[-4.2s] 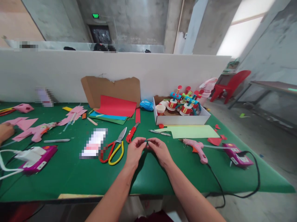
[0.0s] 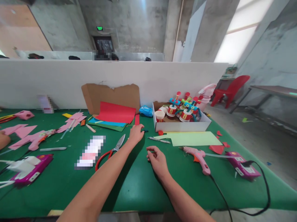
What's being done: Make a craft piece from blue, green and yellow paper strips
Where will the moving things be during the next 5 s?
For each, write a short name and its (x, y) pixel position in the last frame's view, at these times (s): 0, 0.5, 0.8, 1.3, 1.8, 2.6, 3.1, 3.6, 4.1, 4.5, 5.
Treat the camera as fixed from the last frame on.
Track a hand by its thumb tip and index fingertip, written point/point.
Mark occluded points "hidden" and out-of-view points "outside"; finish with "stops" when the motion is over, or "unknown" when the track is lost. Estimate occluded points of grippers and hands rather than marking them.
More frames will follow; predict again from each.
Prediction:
light green paper sheet: (194, 139) (194, 139) (194, 139) (194, 139) (196, 136) (200, 138) (199, 139) (202, 134) (192, 113) (193, 118) (196, 134)
left hand: (144, 132)/(145, 130) (146, 154)/(146, 157) (145, 147)/(147, 149) unknown
right hand: (147, 151)/(146, 150) (146, 152)/(144, 156) (142, 141)/(141, 143) (156, 138)/(152, 135) (157, 138)/(152, 135) (157, 139)/(151, 139) (157, 140)/(150, 139) (157, 141)/(150, 140) (155, 142)/(149, 142) (157, 140)/(151, 140) (157, 141)/(150, 140)

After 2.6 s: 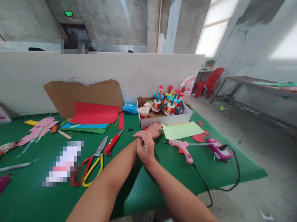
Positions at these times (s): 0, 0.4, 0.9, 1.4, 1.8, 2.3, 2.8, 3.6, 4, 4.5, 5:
light green paper sheet: (182, 130) (182, 130) (184, 126) (172, 106) (174, 111) (178, 127) (179, 127) (181, 122) (177, 122) (174, 122) (174, 122)
yellow paper strip: (145, 134) (145, 134) (145, 134) (145, 134) (145, 134) (145, 134) (145, 134) (145, 134) (145, 134) (155, 127) (164, 120)
left hand: (163, 132)/(163, 133) (160, 131)/(164, 131) (166, 124)/(164, 126) (151, 109)/(151, 111) (153, 112)/(153, 113) (161, 130)/(163, 126) (161, 130)/(165, 128) (156, 125)/(155, 127) (155, 125)/(153, 130) unknown
right hand: (141, 137)/(133, 137) (140, 138)/(132, 137) (140, 139)/(132, 139) (138, 140)/(131, 141) (140, 138)/(133, 139) (140, 139)/(133, 139) (139, 140)/(131, 140) (137, 141)/(130, 142) (138, 141)/(130, 142) (137, 142)/(129, 142) (142, 132)/(141, 133)

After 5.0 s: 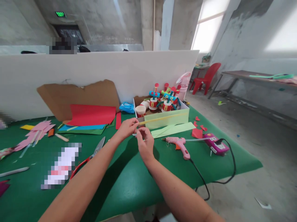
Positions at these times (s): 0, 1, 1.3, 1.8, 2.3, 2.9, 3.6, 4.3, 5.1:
yellow paper strip: (160, 118) (126, 140) (129, 139) (129, 138) (131, 138) (128, 141) (137, 148) (137, 135) (137, 168)
dark green paper strip: hidden hidden hidden hidden hidden (93, 118) (76, 169) (121, 178) (112, 193)
narrow light green paper strip: (165, 129) (165, 129) (165, 129) (162, 121) (162, 117) (157, 134) stops
right hand: (138, 131)/(137, 131) (126, 159)/(117, 164) (127, 158)/(119, 164) (127, 158)/(117, 162) (128, 158)/(119, 161) (123, 144)/(118, 156) (128, 138)/(125, 151) (135, 130)/(130, 139) (126, 132)/(124, 134)

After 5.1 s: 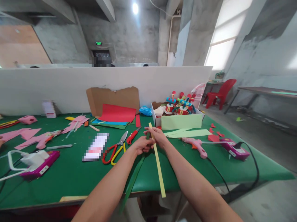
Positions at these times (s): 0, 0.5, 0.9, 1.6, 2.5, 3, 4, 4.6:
yellow paper strip: (157, 157) (159, 172) (168, 172) (155, 168) (162, 172) (160, 167) (149, 171) (157, 160)
dark green paper strip: (134, 176) (132, 182) (130, 181) (129, 180) (130, 175) (128, 181) (128, 179) (129, 178)
left hand: (158, 140)/(153, 142) (144, 136)/(143, 138) (144, 136)/(144, 140) (151, 141)/(148, 146) (148, 138)/(147, 143) (152, 141)/(151, 146) (144, 137)/(145, 140) (146, 135)/(146, 139)
right hand: (148, 126)/(145, 129) (147, 136)/(145, 141) (145, 140)/(146, 142) (147, 138)/(151, 141) (147, 138)/(145, 137) (148, 135)/(153, 139) (151, 132)/(149, 135) (154, 134)/(152, 137)

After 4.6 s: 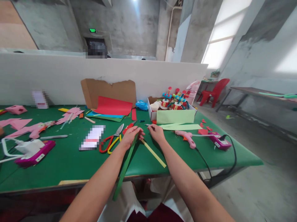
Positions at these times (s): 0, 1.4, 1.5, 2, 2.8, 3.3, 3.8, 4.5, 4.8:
pink hot glue gun: (187, 137) (173, 126) (169, 126) (161, 130) (159, 130) stops
left hand: (142, 127)/(142, 131) (147, 133)/(146, 135) stops
right hand: (149, 127)/(147, 130) (175, 129)/(174, 133) (168, 131)/(168, 131) (161, 134)/(161, 135) (159, 136)/(158, 134) (159, 135)/(157, 133) stops

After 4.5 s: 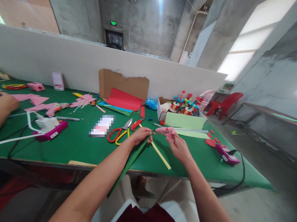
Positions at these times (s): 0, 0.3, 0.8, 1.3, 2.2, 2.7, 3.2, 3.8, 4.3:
yellow paper strip: (156, 149) (156, 149) (156, 149) (156, 148) (156, 148) (154, 146) (153, 142) (164, 151) (166, 161)
dark green paper strip: (129, 163) (129, 163) (129, 163) (129, 162) (129, 161) (129, 153) (130, 155) (128, 156) (127, 159)
pink hot glue gun: (169, 132) (168, 132) (168, 132) (168, 131) (189, 137) (196, 145) stops
left hand: (154, 133)/(154, 135) (154, 133)/(154, 135) (153, 133)/(154, 135) (154, 133)/(153, 136) (152, 126)/(148, 128) (141, 119)/(139, 120) (142, 119)/(139, 121) (145, 122)/(142, 124) (146, 126)/(143, 128)
right hand: (168, 137)/(165, 132) (167, 137)/(165, 132) (167, 137)/(164, 131) (167, 137)/(165, 131) (185, 139)/(186, 143) (169, 129)/(170, 134) (143, 131)/(145, 130) (146, 128)/(150, 128) (145, 130)/(148, 132)

